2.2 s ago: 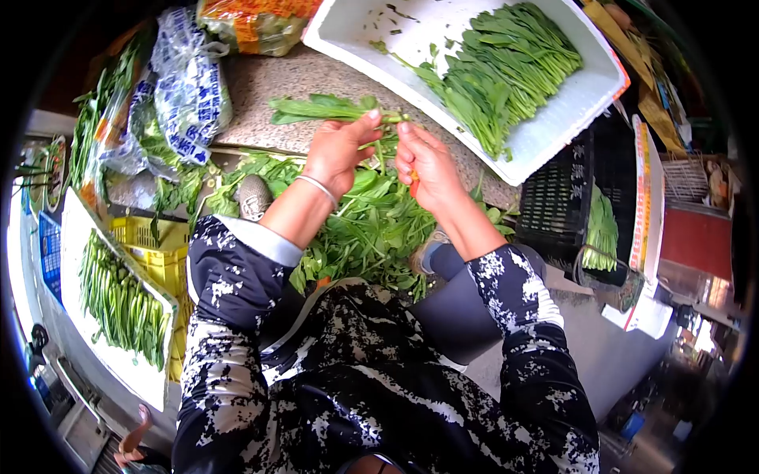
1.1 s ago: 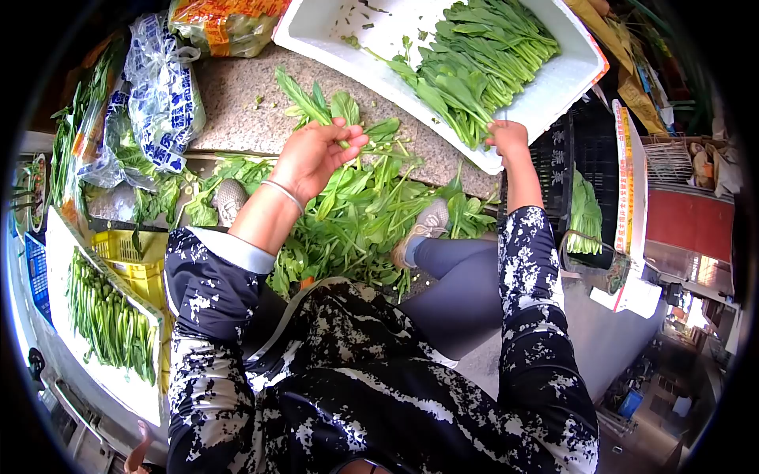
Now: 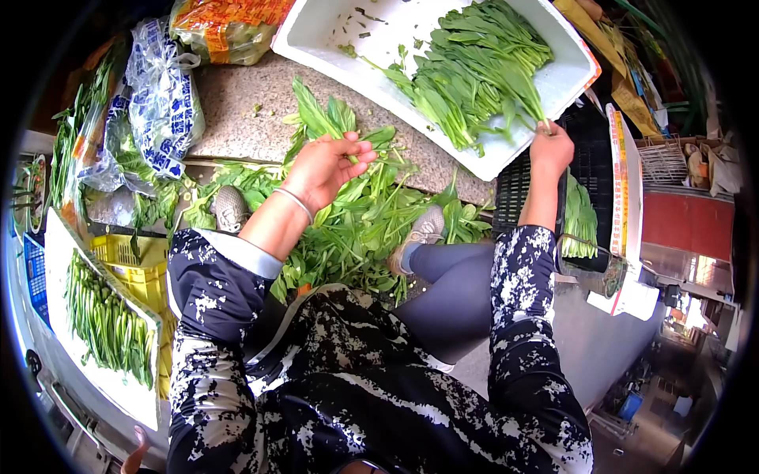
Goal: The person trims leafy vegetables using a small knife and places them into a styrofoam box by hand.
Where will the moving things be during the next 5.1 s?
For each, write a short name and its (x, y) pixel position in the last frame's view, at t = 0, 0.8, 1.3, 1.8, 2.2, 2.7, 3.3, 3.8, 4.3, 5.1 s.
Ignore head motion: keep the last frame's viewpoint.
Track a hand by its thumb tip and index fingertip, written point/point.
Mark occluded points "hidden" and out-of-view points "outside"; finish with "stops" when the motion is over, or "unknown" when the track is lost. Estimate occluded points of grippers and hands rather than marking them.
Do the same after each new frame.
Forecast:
small knife with orange handle: hidden (427, 130) (397, 152) (385, 161) (384, 157) (372, 123) (352, 129) (383, 134) (408, 141) hidden
bunch of leafy greens: (320, 121) (300, 87) (283, 107) (291, 112) (291, 118) (288, 123) (283, 126) (302, 105) (289, 132) (283, 129)
broad-leaved vegetable stalk: (522, 95) (361, 69) hidden hidden hidden hidden hidden hidden hidden hidden
leafy vegetable stalk: hidden hidden hidden hidden hidden hidden hidden hidden (383, 81) (437, 103)
left hand: (356, 143)/(354, 139) (363, 113)/(361, 109) (317, 98)/(325, 102) (318, 102)/(325, 107) (322, 108)/(325, 111) (310, 103)/(317, 108) (306, 103)/(315, 106) (349, 135)/(346, 138) (324, 152)/(323, 148) (310, 119)/(308, 131)
right hand: (545, 124)/(549, 123) (402, 116)/(392, 115) (397, 107)/(370, 107) (366, 117)/(359, 108) (373, 116)/(353, 115) (365, 119)/(372, 98) (343, 133)/(345, 109) (349, 143)/(353, 135) (402, 113)/(382, 116) (448, 117)/(449, 118)

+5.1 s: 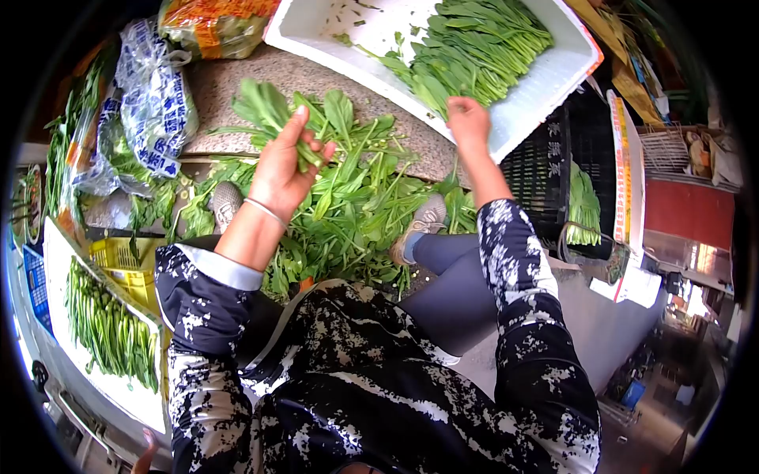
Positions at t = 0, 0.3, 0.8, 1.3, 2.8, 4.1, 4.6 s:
small knife with orange handle: hidden hidden (445, 126) (390, 158) (497, 109) hidden (496, 115)
bunch of leafy greens: (276, 122) (287, 119) (339, 121) (306, 117) (322, 112) (285, 122) (292, 123)
leafy vegetable stalk: hidden (464, 113) (377, 102) (336, 92) (437, 70) (432, 92) hidden
left hand: (304, 111)/(303, 123) (314, 110)/(318, 113) (377, 129)/(386, 123) (345, 115)/(351, 113) (362, 114)/(368, 111) (320, 121)/(322, 116) (327, 124)/(322, 118)
right hand: (449, 104)/(449, 105) (483, 147)/(484, 148) (414, 131)/(407, 125) (407, 122)/(369, 130) (463, 101)/(468, 92) (426, 127)/(441, 117) (471, 111)/(475, 106)

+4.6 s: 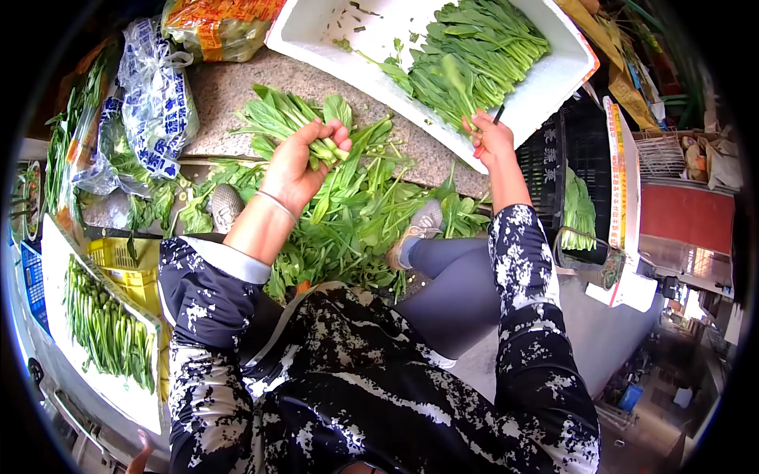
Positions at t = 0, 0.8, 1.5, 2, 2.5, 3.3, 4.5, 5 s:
small knife with orange handle: (493, 122) (408, 152) hidden hidden (405, 105) (389, 107) (426, 127) (460, 117)
bunch of leafy greens: (294, 127) (295, 122) (297, 111) (294, 113) (296, 122) (293, 127) (294, 118) (297, 139)
leafy vegetable stalk: hidden hidden hidden hidden hidden hidden (345, 103) (388, 109)
left hand: (329, 128)/(323, 122) (311, 100)/(316, 100) (313, 100)/(326, 92) (310, 101)/(322, 96) (312, 105)/(316, 103) (306, 106)/(308, 107) (336, 123)/(337, 122) (326, 150)/(328, 157)
right hand: (469, 117)/(472, 113) (403, 102)/(375, 111) (380, 128)/(372, 105) (378, 129)/(375, 104) (396, 114)/(399, 93) (377, 121)/(391, 85) (382, 133)/(385, 122) (415, 134)/(418, 130)

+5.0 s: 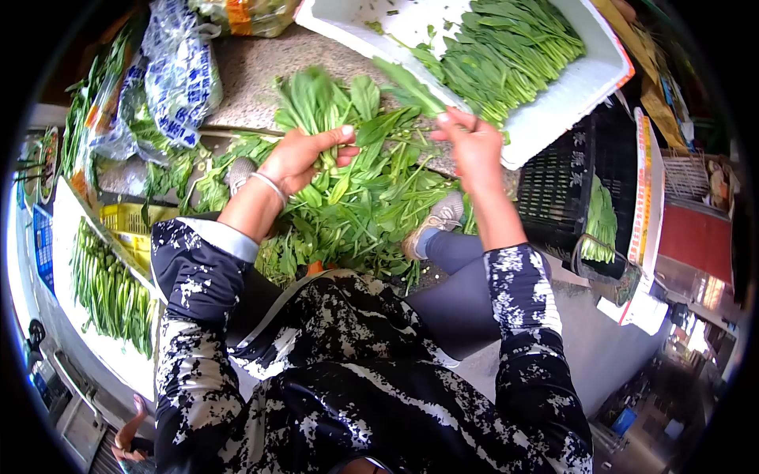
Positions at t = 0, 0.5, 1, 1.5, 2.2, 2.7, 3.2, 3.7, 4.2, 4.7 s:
small knife with orange handle: (490, 107) (509, 106) (503, 109) (490, 119) (452, 150) (438, 147) (392, 101) (416, 139) (395, 150) (418, 158)
bunch of leafy greens: (318, 113) (338, 104) (351, 95) (344, 98) (339, 81) (330, 86) (320, 90) (317, 99) (309, 94) (313, 92)
leafy vegetable stalk: (415, 90) (488, 85) hidden hidden hidden hidden hidden hidden hidden hidden
leafy vegetable stalk: hidden hidden hidden (489, 77) (373, 60) hidden hidden hidden hidden hidden
left hand: (347, 125)/(349, 134) (360, 100)/(365, 102) (375, 93)/(379, 97) (372, 96)/(377, 101) (374, 75)/(388, 74) (351, 73)/(354, 72) (344, 73)/(353, 73) (337, 80)/(343, 83) (324, 74)/(334, 74) (341, 82)/(347, 84)
right hand: (441, 118)/(445, 115) (500, 106)/(503, 104) (493, 116)/(505, 111) (506, 96)/(511, 98) (442, 101)/(433, 110) (451, 90)/(422, 94) (378, 105)/(400, 75) (410, 89)/(402, 76) (381, 101)/(382, 83) (381, 101)/(385, 99)

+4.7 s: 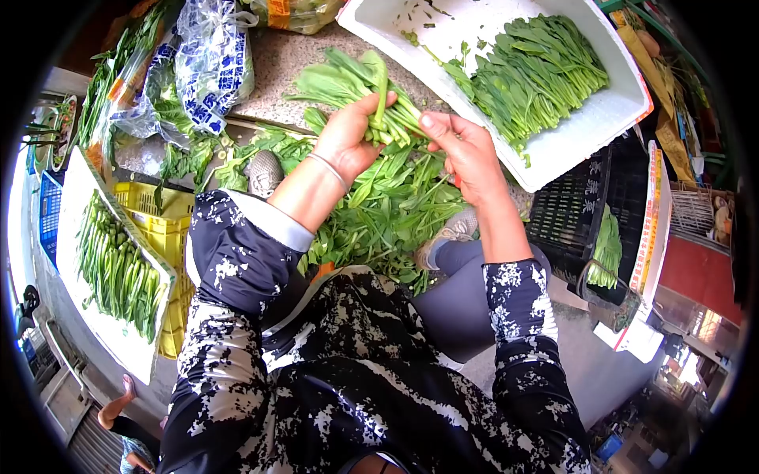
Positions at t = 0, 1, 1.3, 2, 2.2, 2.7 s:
small knife with orange handle: (455, 175) (451, 175) (479, 133) (474, 125) (454, 133) (457, 167)
bunch of leafy greens: (362, 97) (359, 106) (371, 119) (305, 114) (351, 125) (412, 116)
leafy vegetable stalk: hidden (408, 88) (431, 83) (434, 85) (406, 86) hidden
left hand: (390, 92)/(395, 94) (394, 117)/(399, 120) (405, 138)/(406, 138) (339, 103)/(342, 106) (380, 117)/(387, 123) (435, 119)/(439, 120)
right hand: (430, 117)/(429, 114) (435, 130)/(437, 124) (454, 121)/(454, 121) (455, 121)/(468, 112) (431, 130)/(442, 117) (491, 121)/(471, 116)

